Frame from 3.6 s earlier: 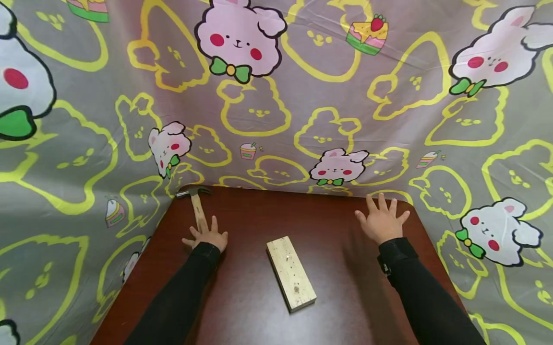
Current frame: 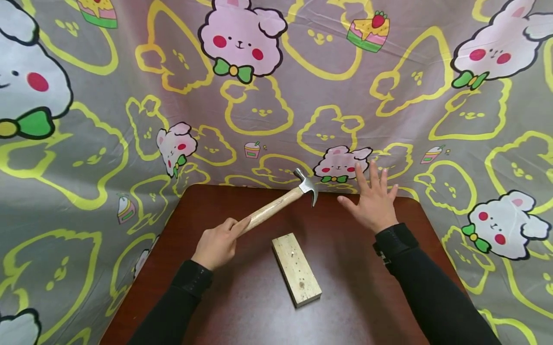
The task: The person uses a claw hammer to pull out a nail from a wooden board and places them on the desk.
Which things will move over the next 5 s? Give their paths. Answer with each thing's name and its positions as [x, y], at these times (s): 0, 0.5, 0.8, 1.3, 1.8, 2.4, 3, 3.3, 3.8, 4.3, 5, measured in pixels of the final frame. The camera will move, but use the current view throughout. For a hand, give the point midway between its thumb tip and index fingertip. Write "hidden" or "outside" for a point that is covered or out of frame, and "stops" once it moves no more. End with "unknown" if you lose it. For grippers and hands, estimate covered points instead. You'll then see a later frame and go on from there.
claw hammer with wooden handle: [272, 208] [294, 218] [295, 222] [295, 224] [302, 229] [306, 225] [344, 195] [358, 203] [361, 201] [352, 202] [325, 217]
light wooden board: [296, 269] [296, 269] [296, 269] [296, 269] [296, 269] [296, 269] [296, 269] [296, 269] [296, 269] [296, 263] [295, 253]
left hand: [239, 227] [257, 233] [262, 235] [263, 236] [270, 236] [258, 218] [252, 224] [269, 242] [280, 268] [282, 271] [282, 262]
right hand: [345, 181] [327, 182] [301, 199] [291, 221] [301, 235] [307, 235] [336, 211] [342, 212] [345, 211] [339, 213] [319, 228]

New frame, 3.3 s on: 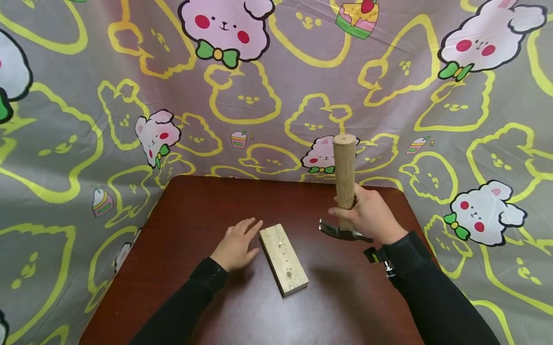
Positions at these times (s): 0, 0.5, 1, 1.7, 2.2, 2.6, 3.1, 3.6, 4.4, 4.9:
claw hammer with wooden handle: [346, 194] [349, 192] [340, 193] [313, 209] [285, 209] [270, 202] [268, 198] [275, 203] [276, 205] [278, 208]
light wooden board: [283, 259] [283, 259] [282, 255] [282, 245] [285, 250] stops
left hand: [256, 235] [268, 261] [269, 263] [270, 254] [271, 258] [269, 258] [268, 257] [270, 257] [271, 257] [275, 253]
right hand: [330, 203] [333, 202] [327, 204] [307, 220] [283, 220] [269, 214] [265, 206] [272, 210] [253, 170] [255, 166]

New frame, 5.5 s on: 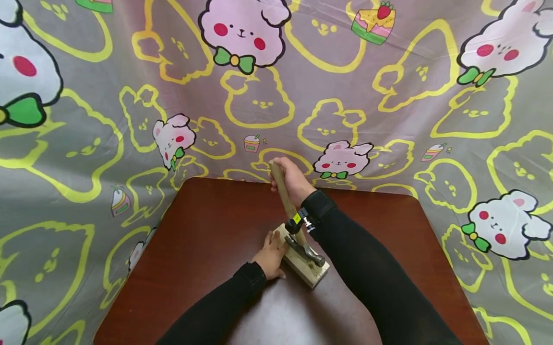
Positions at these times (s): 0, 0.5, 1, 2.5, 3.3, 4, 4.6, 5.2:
claw hammer with wooden handle: [288, 206] [286, 210] [301, 215] [320, 224] [320, 226] [355, 203] [378, 204] [373, 207]
thin metal nail: hidden hidden hidden hidden hidden [311, 221] [323, 227] [318, 232]
left hand: [283, 258] [282, 260] [283, 257] [284, 256] [284, 255] [284, 252] [295, 222] [316, 232]
right hand: [267, 165] [265, 169] [288, 175] [320, 199] [308, 226] [347, 196] [368, 194] [363, 197]

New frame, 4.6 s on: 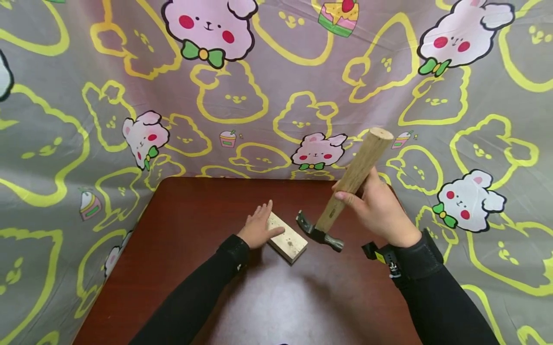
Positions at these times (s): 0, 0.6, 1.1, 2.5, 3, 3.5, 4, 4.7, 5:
claw hammer with wooden handle: [347, 190] [342, 193] [341, 193] [336, 208] [334, 213] [337, 213] [341, 213] stops
thin metal nail: [299, 217] [296, 224] [294, 224] [222, 210] [193, 226] hidden hidden hidden hidden
left hand: [274, 215] [293, 223] [289, 235] [227, 212] [194, 228] [181, 250] [158, 269] [159, 270] [167, 261]
right hand: [338, 181] [333, 184] [331, 188] [326, 200] [323, 203] [329, 205] stops

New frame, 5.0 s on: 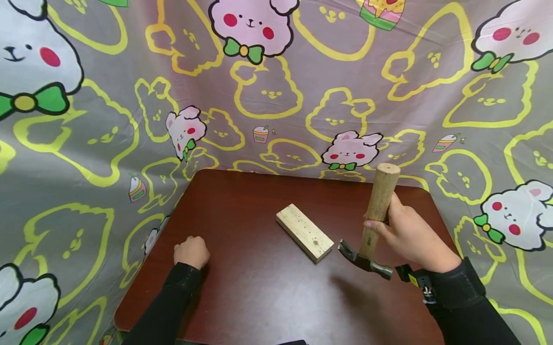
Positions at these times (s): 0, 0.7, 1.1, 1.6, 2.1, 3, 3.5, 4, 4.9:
claw hammer with wooden handle: [375, 218] [373, 220] [370, 215] [359, 212] [349, 211] [329, 204] [279, 213] [255, 231] [252, 246]
left hand: [198, 249] [257, 189] [314, 211] [349, 238] [342, 232] [317, 223] [275, 223] [249, 238] [247, 249]
right hand: [366, 210] [364, 210] [360, 206] [351, 196] [342, 194] [341, 188] [382, 166] [395, 167] [402, 175]

